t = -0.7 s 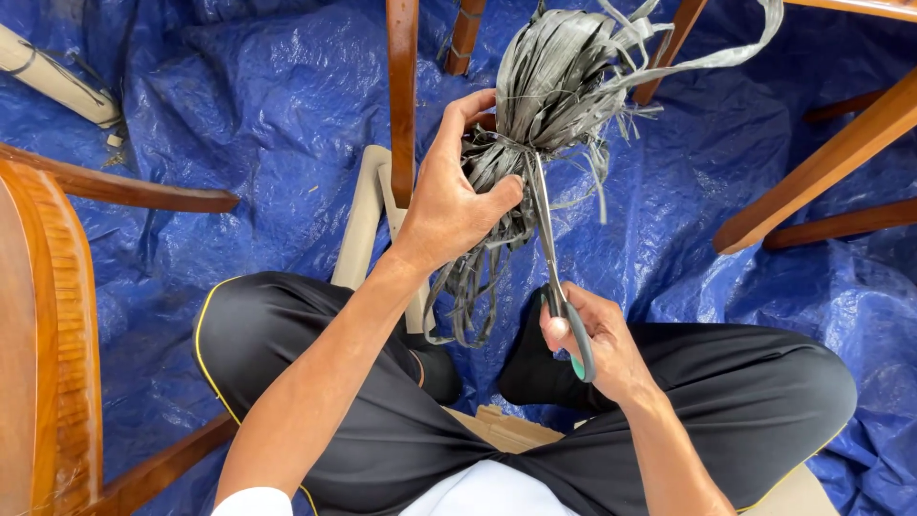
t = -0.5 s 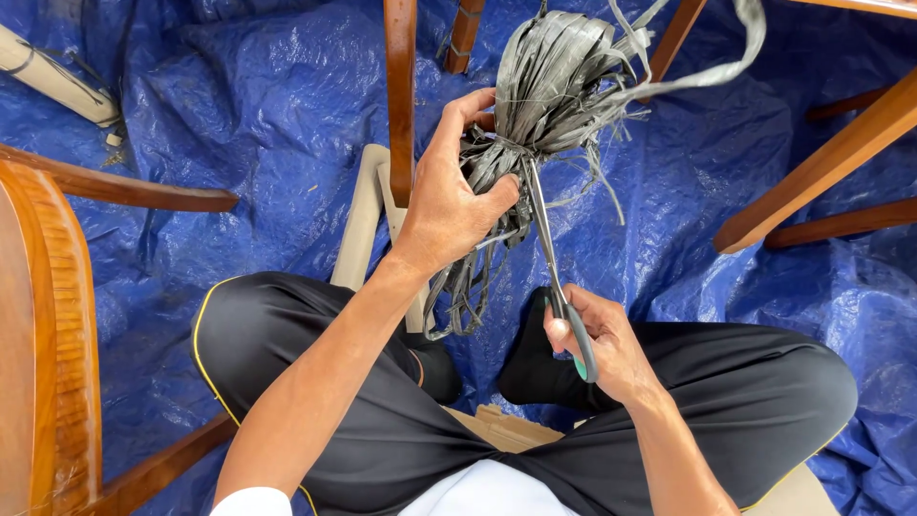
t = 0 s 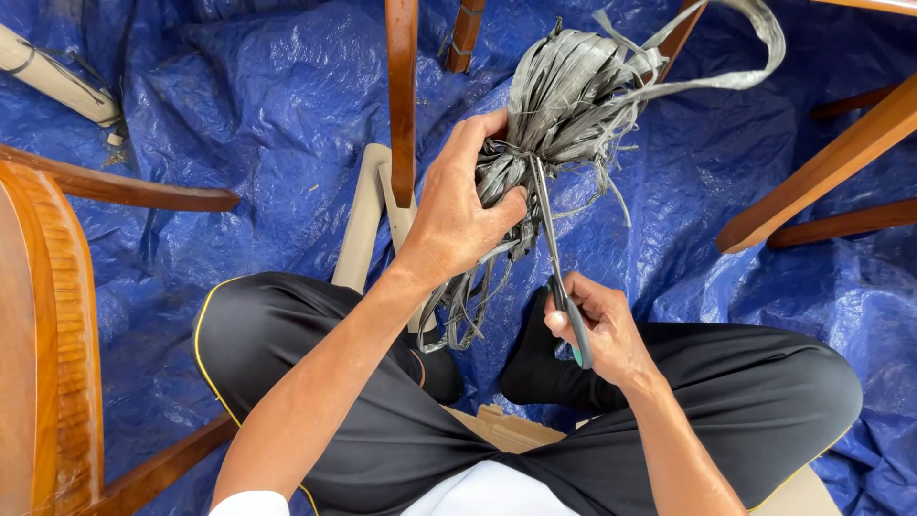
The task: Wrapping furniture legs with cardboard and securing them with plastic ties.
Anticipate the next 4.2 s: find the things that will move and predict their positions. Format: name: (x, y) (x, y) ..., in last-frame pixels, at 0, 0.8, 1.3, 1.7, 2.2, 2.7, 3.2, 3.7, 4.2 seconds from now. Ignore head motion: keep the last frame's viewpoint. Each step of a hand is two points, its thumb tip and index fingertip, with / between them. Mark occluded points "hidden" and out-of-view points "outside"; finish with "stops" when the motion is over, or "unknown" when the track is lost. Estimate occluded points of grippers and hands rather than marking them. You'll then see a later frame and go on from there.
bundle of gray plastic ties: (527, 153) (534, 164) (547, 188) (555, 211) (516, 162) (558, 182) (576, 174) (572, 158) (493, 145)
scissors with black and teal handles: (556, 269) (555, 261) (560, 268) (620, 241) (581, 258) (544, 274) (509, 289) stops
left hand: (521, 192)/(511, 115) (526, 204)/(517, 129) (537, 233)/(540, 150) (542, 238)/(537, 172) (513, 172)/(490, 156) (548, 183)/(535, 173) (556, 177)/(547, 177) (561, 190)/(537, 166) (518, 179)/(492, 151)
right hand: (544, 314)/(556, 317) (538, 305)/(555, 300) (534, 299)/(556, 298) (566, 282)/(571, 291) (499, 303)/(513, 306) (544, 211)/(545, 181) (618, 189)/(594, 178) (594, 190)/(575, 182) (509, 295)/(512, 290)

